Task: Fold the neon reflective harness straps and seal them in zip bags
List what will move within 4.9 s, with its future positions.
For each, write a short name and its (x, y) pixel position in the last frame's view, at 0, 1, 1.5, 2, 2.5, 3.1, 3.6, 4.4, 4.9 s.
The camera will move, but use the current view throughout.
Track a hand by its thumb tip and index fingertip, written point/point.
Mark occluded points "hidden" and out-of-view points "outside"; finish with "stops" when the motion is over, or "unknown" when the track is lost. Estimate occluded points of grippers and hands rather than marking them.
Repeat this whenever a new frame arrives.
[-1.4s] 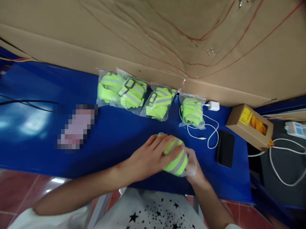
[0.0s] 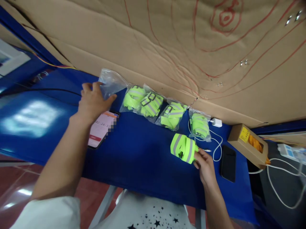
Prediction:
neon reflective harness: (184, 148) (189, 148) (195, 143) stops
clear zip bag: (112, 83) (104, 93) stops
neon reflective harness: (133, 98) (146, 119) (156, 137) (170, 147) (168, 146) (167, 146) (171, 150) (180, 162) (187, 170)
clear zip bag: (132, 99) (146, 119) (159, 137) (173, 151) (171, 149) (170, 148) (175, 155) hidden hidden
right hand: (191, 151)/(193, 155) (178, 162)/(176, 150) (175, 169)/(178, 152) (182, 161)/(181, 164) (179, 162)/(179, 166) (179, 166)/(189, 166) (182, 167)/(192, 170) unknown

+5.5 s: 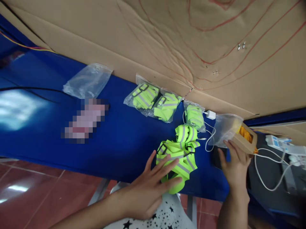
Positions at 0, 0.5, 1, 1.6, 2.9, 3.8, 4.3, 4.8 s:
neon reflective harness: (176, 163) (175, 153) (173, 159) stops
neon reflective harness: (195, 116) (195, 116) (181, 134) (186, 137) (180, 141) hidden hidden (188, 154)
clear zip bag: (195, 115) (195, 115) (180, 131) (189, 140) (182, 144) hidden hidden hidden
left hand: (160, 189)/(182, 177) (163, 163)/(175, 158) (168, 131)/(169, 122) (197, 163)/(191, 163) (177, 150)/(173, 136) (169, 165)/(180, 149) (194, 179)/(203, 167) (191, 173)/(194, 168)
right hand: (222, 148)/(226, 141) (193, 124)/(202, 114) (191, 155)/(189, 149) (191, 158)/(191, 158) (190, 158)/(190, 154) unknown

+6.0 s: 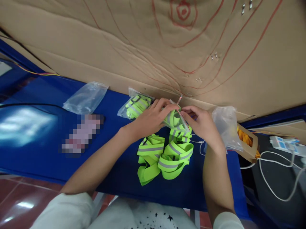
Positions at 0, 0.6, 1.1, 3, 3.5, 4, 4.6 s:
neon reflective harness: (174, 118) (167, 119) (164, 128) hidden (154, 126) (148, 128) (148, 128)
clear zip bag: (176, 116) (169, 117) (167, 124) hidden hidden hidden (212, 126)
neon reflective harness: (137, 106) (137, 106) (137, 106) (137, 106) (137, 106) (145, 106) (158, 106)
clear zip bag: (134, 104) (134, 104) (134, 104) (134, 104) (134, 104) (133, 95) (163, 103)
left hand: (163, 121)/(178, 109) (172, 111)/(162, 119) (172, 119)/(168, 122) (151, 101)/(150, 102) (160, 117)/(161, 118) (153, 100)/(150, 98) (149, 111)/(157, 89)
right hand: (181, 113)/(179, 112) (172, 119)/(175, 120) (169, 123)/(170, 126) unknown

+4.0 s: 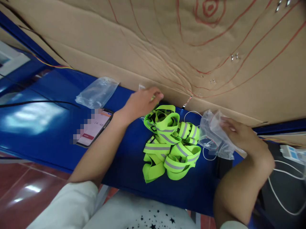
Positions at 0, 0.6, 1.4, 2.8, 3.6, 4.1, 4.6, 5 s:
neon reflective harness: (154, 104) (168, 105) (175, 109) (177, 110) hidden hidden (179, 126) (179, 126)
clear zip bag: (142, 92) (172, 102) (183, 109) (178, 103) hidden hidden hidden (219, 122)
left hand: (164, 98)/(161, 96) (162, 109)/(174, 88) (182, 126)/(175, 125) (160, 88)/(161, 92) (160, 83)/(160, 79) (174, 100)/(177, 100) (171, 101)/(178, 98) (162, 102)/(168, 95)

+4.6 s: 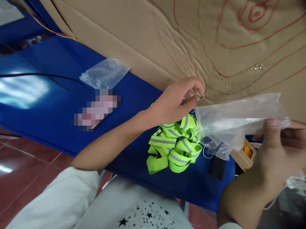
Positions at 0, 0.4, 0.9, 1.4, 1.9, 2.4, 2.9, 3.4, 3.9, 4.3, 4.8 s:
neon reflective harness: (160, 151) (160, 151) (160, 151) (160, 151) (163, 152) (143, 138) (146, 146) (150, 152) (149, 153) (154, 153) (155, 152)
neon reflective harness: (185, 155) (185, 155) (185, 155) (185, 155) (185, 155) (185, 150) (193, 150) stops
left hand: (195, 98)/(201, 97) (185, 97)/(191, 92) (109, 120)/(101, 105) (114, 119)/(107, 104) (163, 169)/(172, 145) (142, 136)/(141, 129) (141, 142)/(139, 137) (154, 161)/(162, 152) (159, 166)/(166, 155) (162, 163)/(167, 153) (171, 212)/(177, 194)

